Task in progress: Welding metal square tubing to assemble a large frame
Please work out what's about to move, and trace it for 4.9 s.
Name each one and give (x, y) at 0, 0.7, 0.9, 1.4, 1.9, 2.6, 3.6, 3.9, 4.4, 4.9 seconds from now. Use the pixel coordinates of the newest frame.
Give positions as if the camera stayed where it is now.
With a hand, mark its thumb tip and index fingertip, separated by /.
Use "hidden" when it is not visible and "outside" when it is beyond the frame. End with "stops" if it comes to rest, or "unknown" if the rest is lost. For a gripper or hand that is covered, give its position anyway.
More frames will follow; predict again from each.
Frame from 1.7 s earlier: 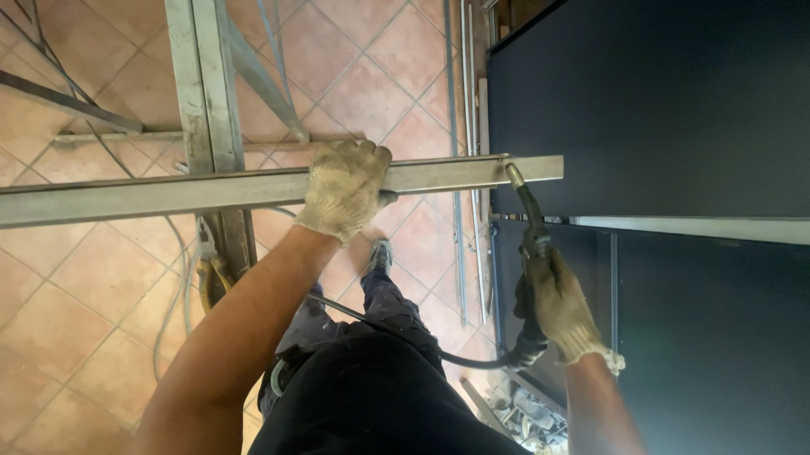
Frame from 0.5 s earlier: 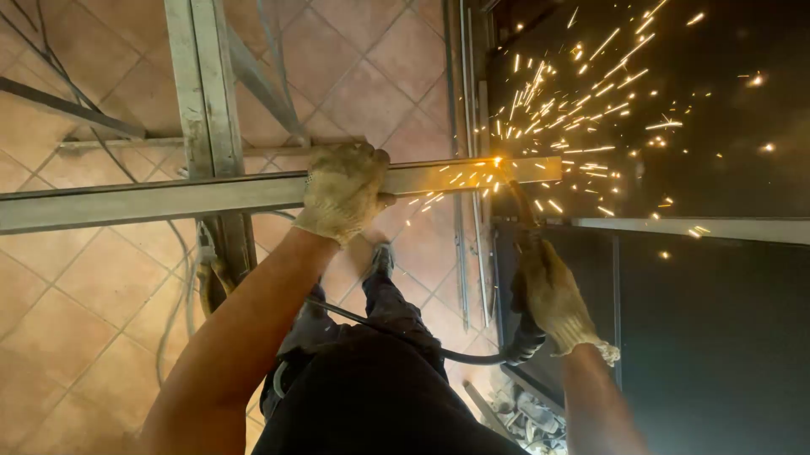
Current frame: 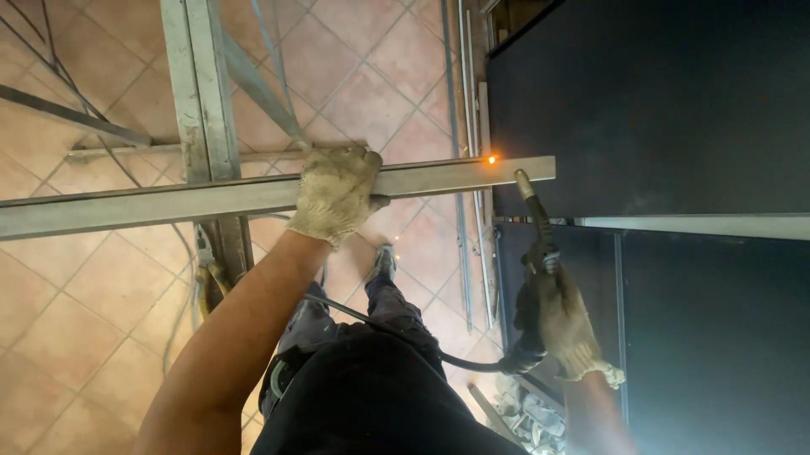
MIG welding torch: (545, 243) (329, 291) (226, 311) outside outside outside outside outside outside outside
long steel square tube assembly: (278, 193) (92, 208) (53, 212) (53, 212) outside (31, 208) (8, 208) (9, 208) outside outside
left hand: (370, 175)/(369, 175) (213, 234)/(178, 191) (112, 298)/(76, 267) outside outside outside outside outside outside outside
right hand: (540, 275)/(513, 279) (338, 332)/(311, 309) (232, 353)/(223, 345) outside outside outside outside outside outside outside

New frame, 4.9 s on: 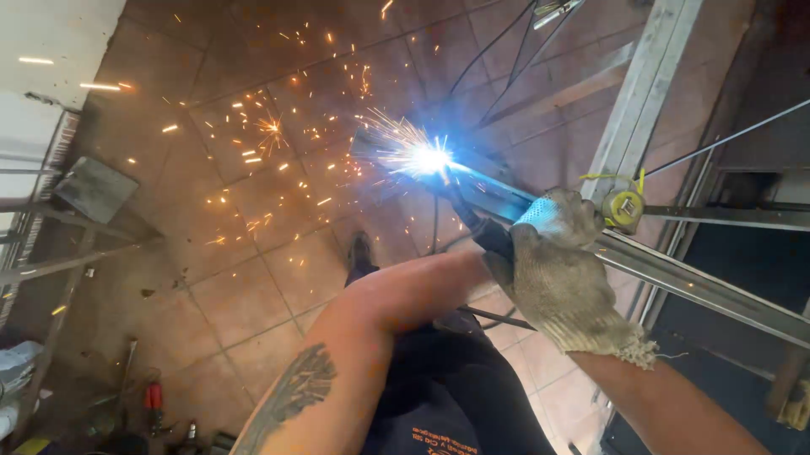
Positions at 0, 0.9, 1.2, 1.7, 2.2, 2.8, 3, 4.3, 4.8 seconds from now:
MIG welding torch: (486, 234) (654, 314) (702, 363) (771, 426) (799, 422) (788, 398) (787, 397) (800, 331) (802, 332)
long steel square tube assembly: (589, 244) (575, 243) (576, 243) (667, 279) (703, 294) (706, 297) (704, 299) stops
left hand: (545, 205)/(537, 214) (590, 244)/(588, 247) (578, 231)/(589, 222) (688, 321)/(713, 288) (729, 318)/(744, 295) (751, 333)/(758, 303) (749, 327)/(754, 302) (752, 331)/(767, 295) (767, 332)/(759, 313)
right hand: (491, 262)/(525, 247) (647, 340)/(624, 325) (675, 370)/(658, 360) (776, 439)/(745, 430) (799, 435)/(776, 417) (792, 417)/(768, 398) (793, 414)/(767, 397) (776, 338)/(780, 332) (774, 336)/(777, 330)

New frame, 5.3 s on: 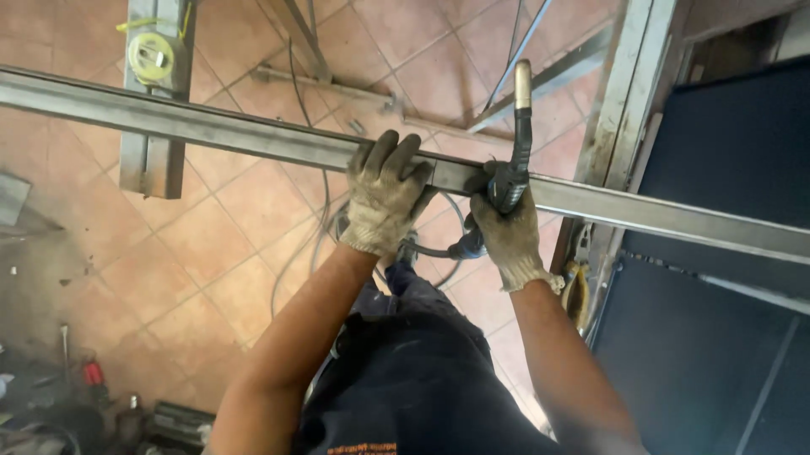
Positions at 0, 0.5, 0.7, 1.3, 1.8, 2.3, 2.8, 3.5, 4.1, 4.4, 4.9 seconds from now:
MIG welding torch: (513, 183) (523, 195) (529, 222) (532, 214) (530, 243) (560, 300) (764, 375) outside outside outside outside
long steel square tube assembly: (418, 168) (417, 166) (417, 169) (432, 169) (518, 187) (501, 183) (646, 220) (690, 222) (693, 219) (692, 217) (686, 216)
left hand: (443, 180)/(429, 162) (440, 172)/(428, 161) (439, 170)/(426, 158) (440, 178)/(428, 163) (477, 188)/(438, 173) (468, 179)/(436, 172) (637, 242)/(645, 222) (722, 240)/(729, 213) (738, 226)/(739, 214) (734, 233)/(743, 215) (721, 227)/(743, 220)
right hand: (470, 191)/(482, 185) (486, 209)/(490, 200) (507, 243)/(507, 221) (499, 222)/(506, 214) (510, 266)/(514, 230) (551, 319)/(537, 290) (762, 382)/(712, 352) outside outside outside outside

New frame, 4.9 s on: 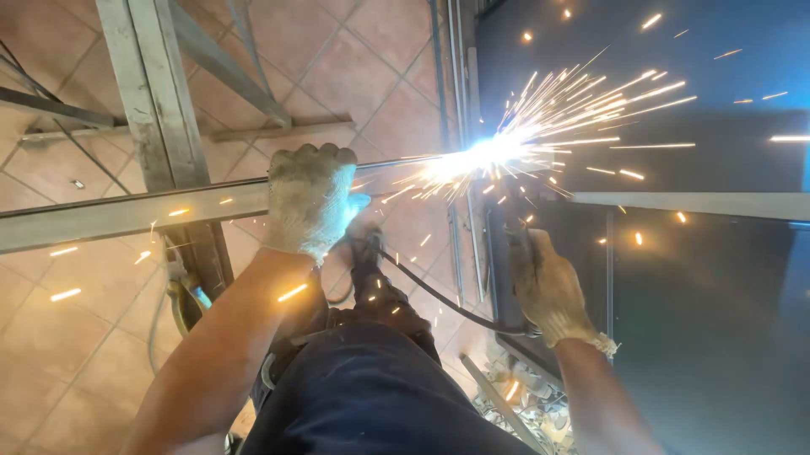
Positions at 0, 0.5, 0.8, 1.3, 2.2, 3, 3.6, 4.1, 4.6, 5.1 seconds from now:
MIG welding torch: (518, 233) (524, 230) (522, 240) (515, 244) (498, 235) (503, 243) (437, 279) (242, 323) (50, 331) (35, 306)
long steel square tube assembly: (278, 195) (274, 195) (274, 195) (282, 194) (276, 193) (277, 191) (242, 196) (16, 242) outside outside
left hand: (347, 189)/(343, 178) (355, 183)/(341, 177) (359, 200)/(339, 176) (358, 198)/(338, 173) (360, 197)/(339, 172) (361, 194)/(337, 175) (333, 205)/(321, 159) (108, 254)/(41, 206) outside outside
right hand: (512, 237)/(514, 249) (525, 235)/(521, 260) (519, 257)/(511, 273) (511, 261)/(501, 264) (497, 249)/(491, 249) (498, 256)/(494, 260) (435, 301)/(428, 282) (239, 351)/(234, 324) (44, 355)/(47, 334) (22, 329)/(41, 319)

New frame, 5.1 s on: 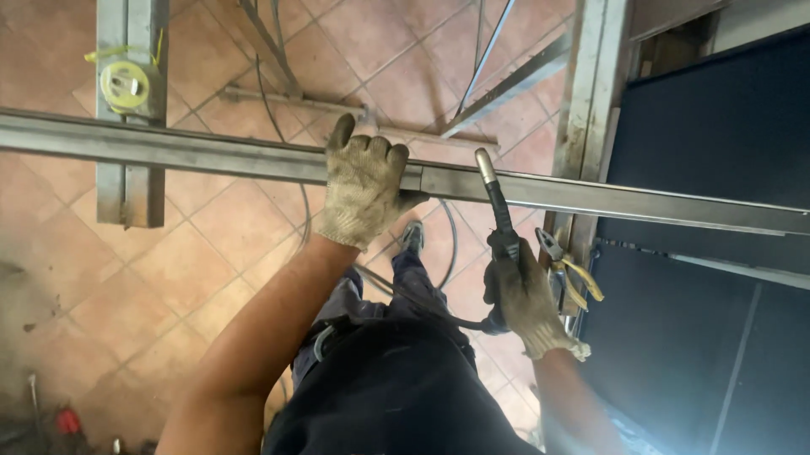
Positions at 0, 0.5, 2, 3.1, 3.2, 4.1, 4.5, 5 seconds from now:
MIG welding torch: (505, 238) (485, 248) (504, 247) (492, 243) (486, 244) (487, 232) stops
left hand: (427, 193)/(399, 155) (424, 193)/(401, 150) (405, 171)/(417, 183) (426, 198)/(413, 151) (424, 200)/(413, 151) (425, 193)/(410, 147) stops
right hand: (502, 254)/(485, 250) (483, 266)/(478, 262) (506, 263)/(501, 264) (489, 263)/(489, 264) (486, 259)/(486, 260) (492, 247)/(496, 259) (489, 244)/(499, 262) (488, 239)/(485, 242)

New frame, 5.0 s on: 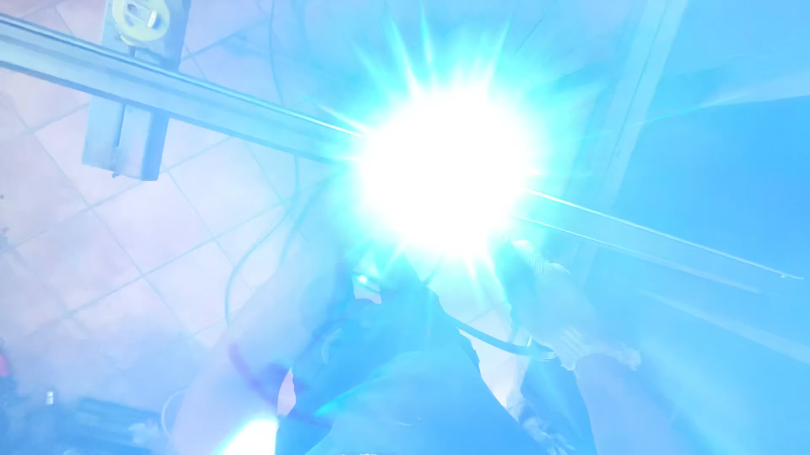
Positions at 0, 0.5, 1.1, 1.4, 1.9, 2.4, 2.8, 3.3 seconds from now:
MIG welding torch: (499, 247) (497, 246) (509, 294) (504, 288) (449, 273) (199, 227) outside outside
long steel square tube assembly: (418, 176) (416, 172) (419, 155) (411, 156) (364, 113) stops
left hand: (443, 192)/(435, 143) (443, 187)/(434, 139) (440, 195)/(438, 151) (438, 189)/(440, 153) (372, 224)/(362, 187) outside outside outside
right hand: (505, 259)/(496, 259) (499, 252)/(496, 272) (504, 309)/(488, 326) (501, 306)/(490, 310) (446, 300)/(435, 274) (186, 259)/(195, 213) outside outside

